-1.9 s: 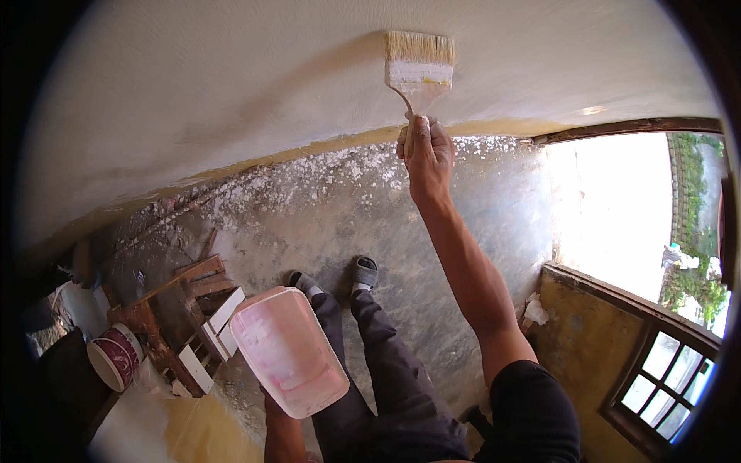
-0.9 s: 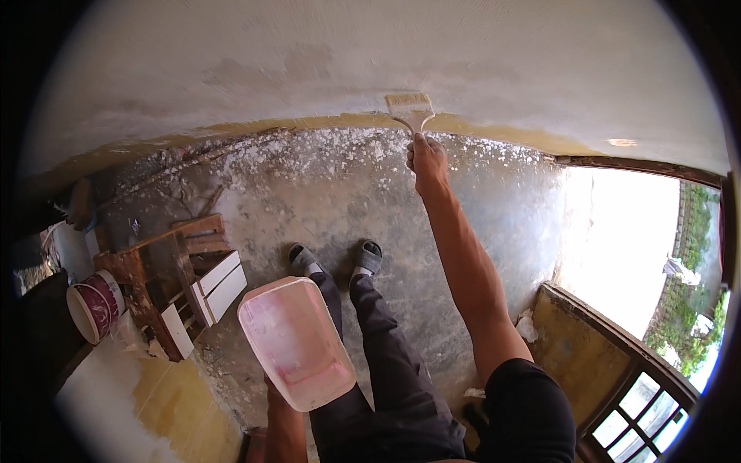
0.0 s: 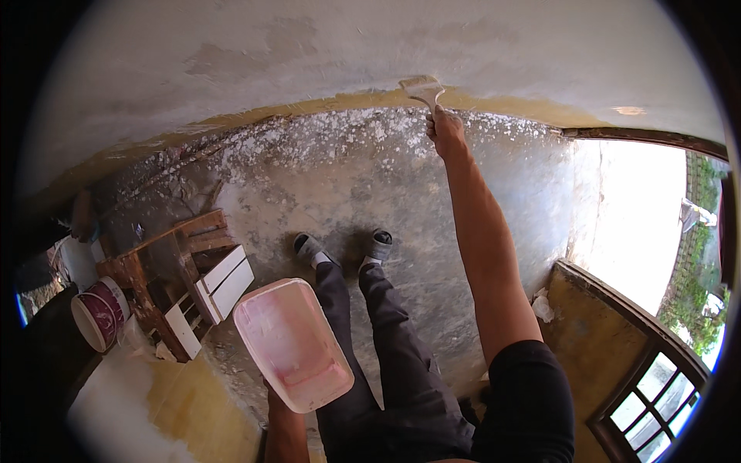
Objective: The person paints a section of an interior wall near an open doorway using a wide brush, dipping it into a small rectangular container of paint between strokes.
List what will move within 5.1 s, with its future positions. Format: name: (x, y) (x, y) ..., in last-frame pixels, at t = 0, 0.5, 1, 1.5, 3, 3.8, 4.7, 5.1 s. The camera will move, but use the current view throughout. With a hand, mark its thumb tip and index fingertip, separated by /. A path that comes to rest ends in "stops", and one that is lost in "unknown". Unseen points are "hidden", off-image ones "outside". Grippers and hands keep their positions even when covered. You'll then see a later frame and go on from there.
wide paint brush: (425, 93) (448, 102) (514, 41) hidden hidden hidden hidden hidden
pink rectangular plastic container: hidden hidden hidden (350, 324) (503, 412) (525, 369) (503, 353) (465, 333)
right hand: (437, 106)/(429, 115) (457, 118)/(451, 123) (543, 76)/(528, 80) unknown

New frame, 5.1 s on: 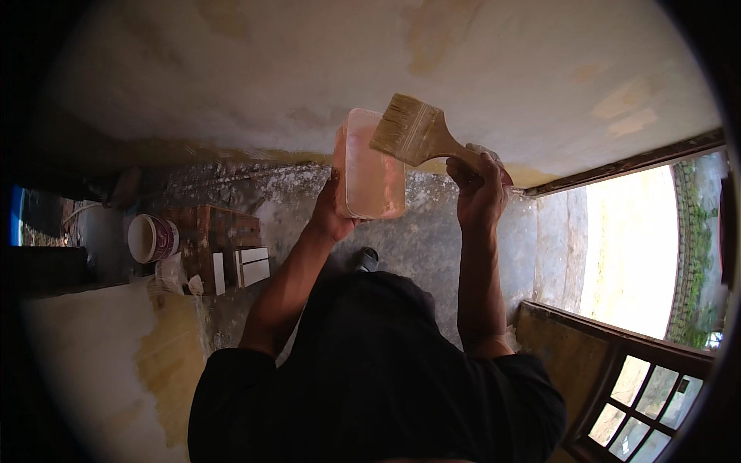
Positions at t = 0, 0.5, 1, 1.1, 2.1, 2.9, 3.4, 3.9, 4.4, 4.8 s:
wide paint brush: (424, 137) (400, 151) (473, 1) outside (435, 46) (423, 80) (452, 10) (425, 73) (436, 34) (426, 48)
pink rectangular plastic container: (372, 166) (295, 170) (256, 159) (249, 153) (251, 136) (252, 137) (254, 138) (257, 138) (258, 140) (262, 142)
left hand: (334, 169)/(365, 161) (264, 184)/(289, 170) (228, 178)/(252, 161) (224, 173)/(248, 155) (224, 151)/(246, 137) (225, 154)/(244, 139) (227, 153)/(250, 139) (229, 153)/(252, 139) stops
right hand: (484, 156)/(470, 148) (434, 194)/(424, 181) (470, 30)/(456, 30) outside/(469, 3) (431, 66)/(421, 76) (425, 92)/(419, 97) (471, 32)/(456, 37) (423, 95)/(414, 101) (449, 54)/(435, 62) (425, 72)/(413, 77)

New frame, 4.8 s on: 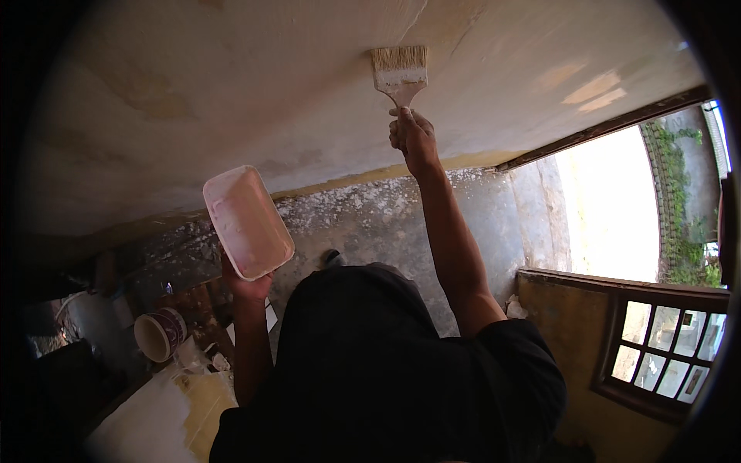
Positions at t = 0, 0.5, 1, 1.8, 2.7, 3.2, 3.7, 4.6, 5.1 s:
wide paint brush: (401, 79) (406, 116) (443, 58) (551, 43) (474, 47) outside (441, 81) outside (427, 26)
pink rectangular plastic container: (248, 222) (251, 222) (259, 217) (260, 218) (261, 214) (273, 224) (299, 236) (310, 262) (309, 251)
left hand: (223, 247)/(241, 224) (224, 246)/(243, 223) (230, 240)/(251, 217) (230, 241)/(249, 219) (231, 239)/(254, 215) (247, 248)/(267, 224) (274, 264)/(294, 234) (293, 294)/(305, 264) (290, 279)/(303, 252)
right hand: (406, 108)/(392, 114) (419, 129)/(410, 139) (450, 93)/(433, 99) (553, 47)/(525, 35) (464, 102)/(470, 84) (512, 24)/(531, 8) (441, 124)/(447, 112) (522, 2)/outside (419, 87)/(421, 73)

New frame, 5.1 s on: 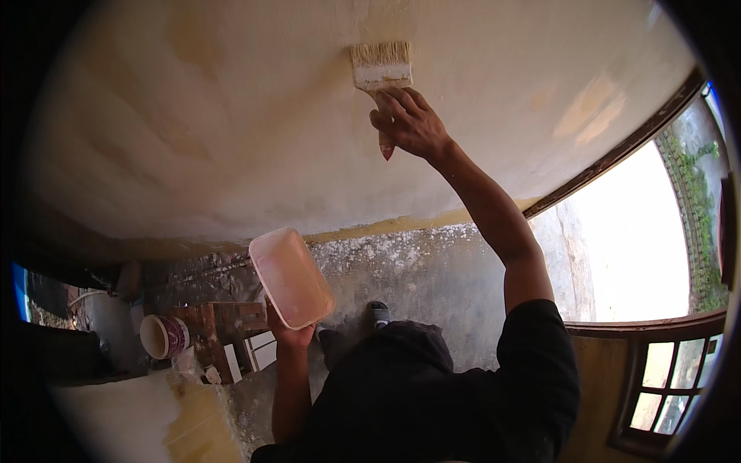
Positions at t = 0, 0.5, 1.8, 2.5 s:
wide paint brush: (382, 76) (352, 90) (415, 64) (363, 253)
pink rectangular plastic container: (291, 278) (309, 273) (322, 272) (331, 259)
left hand: (270, 298)/(286, 278) (286, 290)/(302, 270) (297, 291)/(313, 271) (306, 277)/(323, 254)
right hand: (383, 133)/(378, 119) (369, 97)/(363, 89) (419, 116)/(413, 103) (373, 243)/(376, 237)

